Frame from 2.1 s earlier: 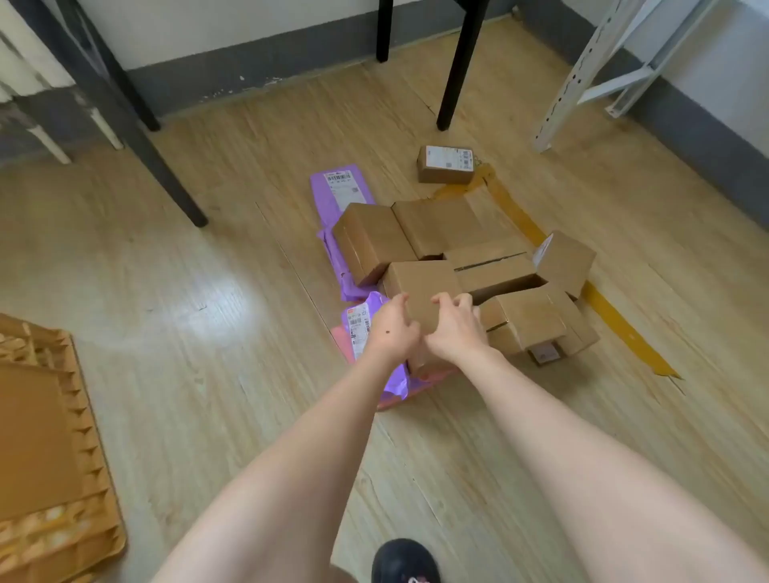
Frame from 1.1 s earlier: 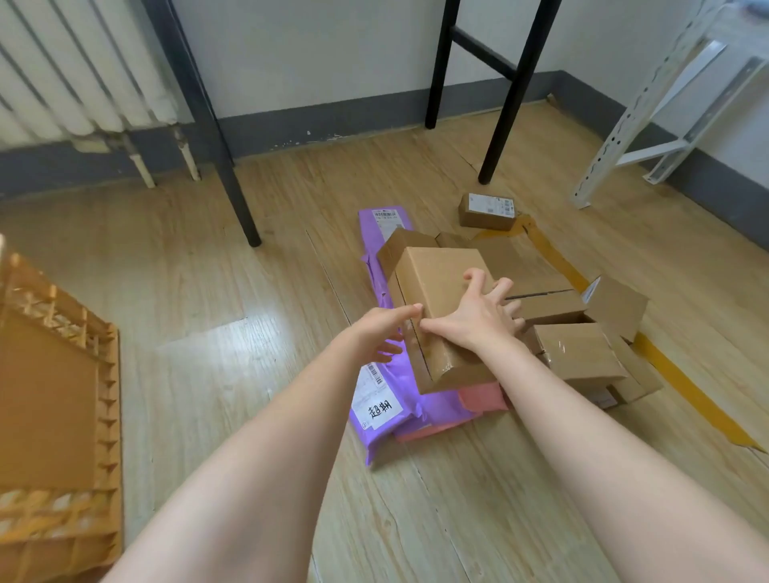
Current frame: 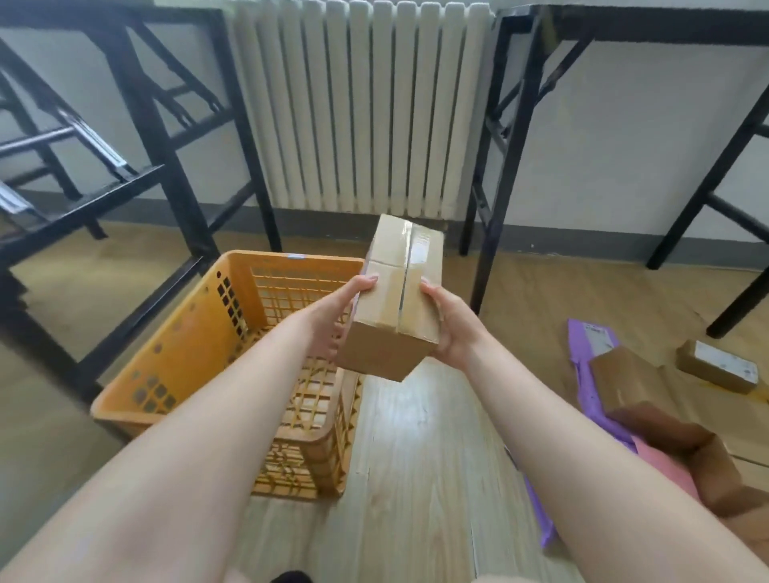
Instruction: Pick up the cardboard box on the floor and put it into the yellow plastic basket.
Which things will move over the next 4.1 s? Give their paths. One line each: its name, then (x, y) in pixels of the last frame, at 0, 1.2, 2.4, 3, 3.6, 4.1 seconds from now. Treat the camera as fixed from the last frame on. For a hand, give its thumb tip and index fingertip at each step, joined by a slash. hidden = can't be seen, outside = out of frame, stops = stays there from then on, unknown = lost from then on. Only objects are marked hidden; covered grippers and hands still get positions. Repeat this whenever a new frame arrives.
large cardboard box with yellow-marked label: (394, 298) (290, 391) (304, 396) stops
left hand: (381, 278)/(368, 307) (319, 413)/(260, 387) (317, 420)/(281, 405) (296, 398)/(283, 388) (472, 330)/(455, 331) (623, 365)/(608, 362)
right hand: (416, 281)/(403, 290) (300, 389)/(306, 388) (301, 396)/(301, 396) (302, 363)/(302, 351) (484, 350)/(474, 341) (627, 397)/(616, 387)

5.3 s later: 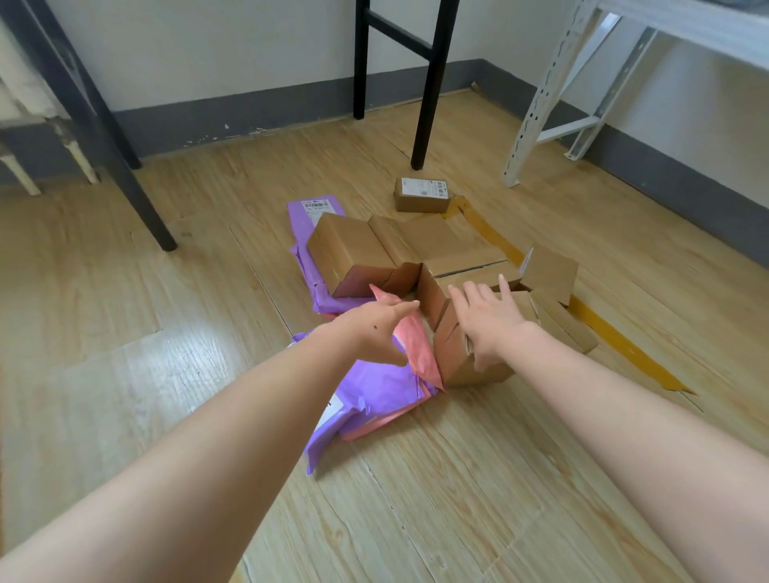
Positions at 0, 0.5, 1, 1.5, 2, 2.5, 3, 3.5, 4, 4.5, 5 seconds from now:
cardboard box with red-marked white label: (481, 343) (376, 261) (73, 233) outside outside outside outside outside outside outside outside
left hand: (403, 356)/(412, 300) (320, 226)/(363, 293) (95, 237)/(113, 276) outside outside outside outside outside outside outside outside
right hand: (478, 361)/(454, 279) (366, 295)/(355, 217) (114, 347)/(54, 256) outside outside outside outside outside outside outside outside

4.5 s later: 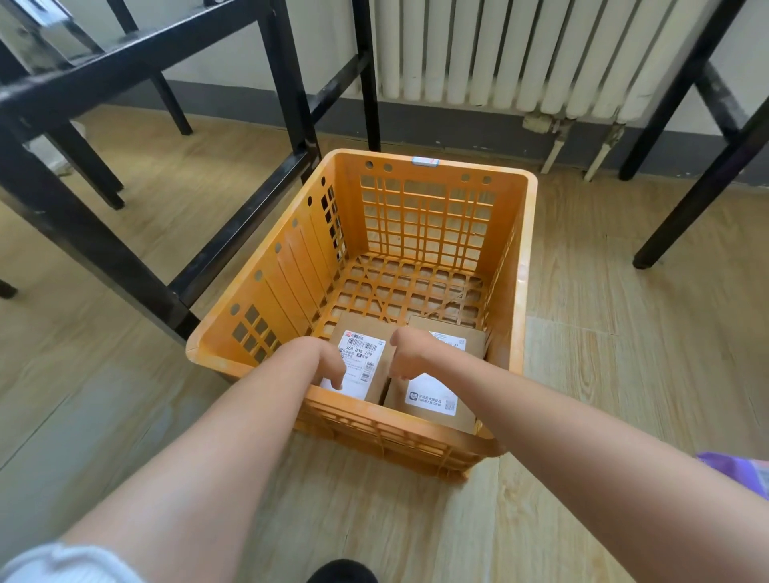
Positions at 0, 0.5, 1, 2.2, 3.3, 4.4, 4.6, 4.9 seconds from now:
left hand: (334, 385)/(328, 365) (378, 312)/(378, 320) (559, 263)/(546, 276) outside outside outside outside outside
right hand: (402, 369)/(397, 358) (431, 312)/(415, 292) (562, 278)/(554, 286) outside outside outside outside outside

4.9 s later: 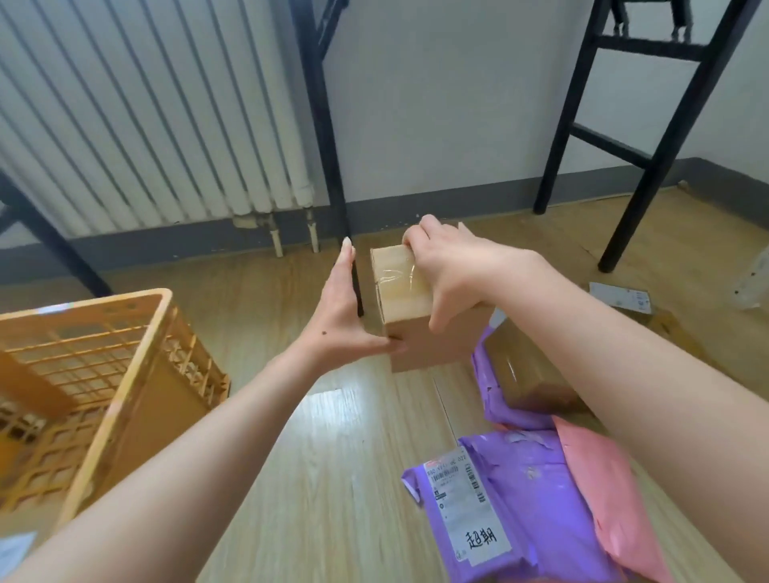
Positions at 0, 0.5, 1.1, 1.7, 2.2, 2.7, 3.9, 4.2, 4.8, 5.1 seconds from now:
cardboard box with scribbled label and handwritten sticker: (430, 303) (178, 318) outside outside outside (26, 417) (100, 438) (81, 445) stops
left hand: (410, 346)/(348, 241) (222, 374)/(180, 282) outside outside outside (20, 430)/(39, 438) (95, 465)/(87, 467) (58, 338)/(52, 335) (346, 296)/(342, 294) (454, 321)/(445, 318)
right hand: (431, 332)/(412, 255) (282, 348)/(237, 241) outside outside (40, 446)/(13, 353) (121, 436)/(77, 358) (113, 409)/(115, 397) (80, 362)/(77, 346) (364, 324)/(367, 308) (473, 346)/(472, 330)

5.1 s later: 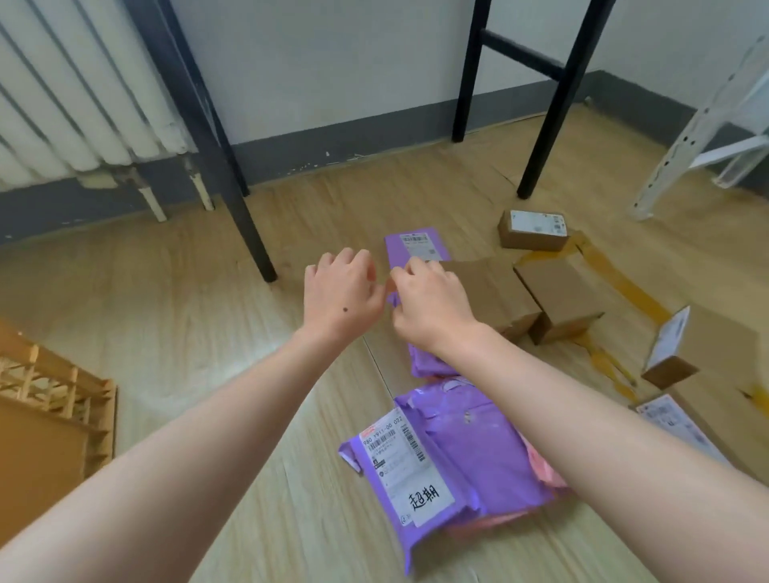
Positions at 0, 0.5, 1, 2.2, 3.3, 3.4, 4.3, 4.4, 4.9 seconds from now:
small taped cardboard box with white label: (471, 295) (450, 302) (442, 300) (96, 253) outside outside outside outside outside
left hand: (376, 279)/(366, 276) (437, 317)/(428, 310) (421, 303)/(417, 298) (29, 263)/(26, 246) outside outside outside outside outside
right hand: (400, 304)/(398, 286) (440, 327)/(476, 296) (432, 315)/(464, 283) (92, 260)/(128, 233) outside outside outside outside outside

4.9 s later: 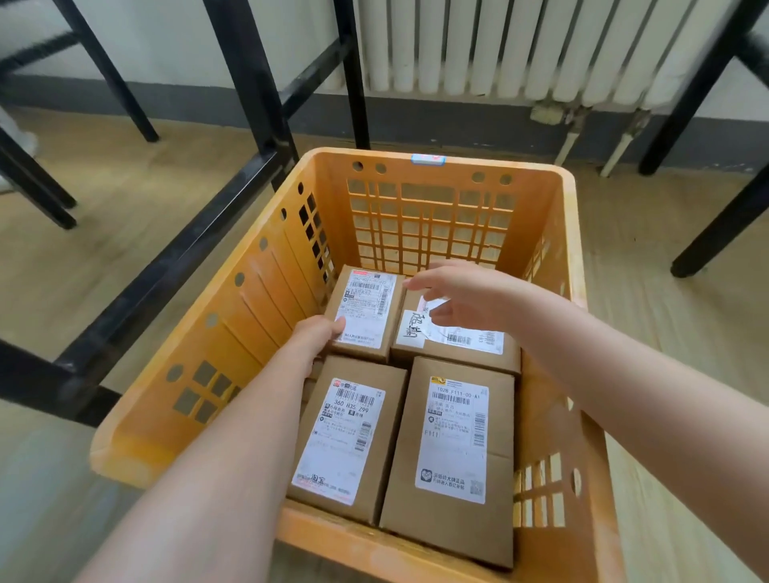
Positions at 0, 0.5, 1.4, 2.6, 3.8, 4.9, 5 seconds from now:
cardboard box with wide white barcode label: outside outside outside outside outside (554, 145) (488, 151)
left hand: (345, 320)/(340, 324) (350, 331)/(322, 322) outside outside outside (568, 82)/(515, 104) (464, 117)/(452, 126)
right hand: (401, 286)/(415, 277) (409, 279)/(421, 271) outside outside outside (719, 161)/(684, 170) (626, 131)/(607, 152)

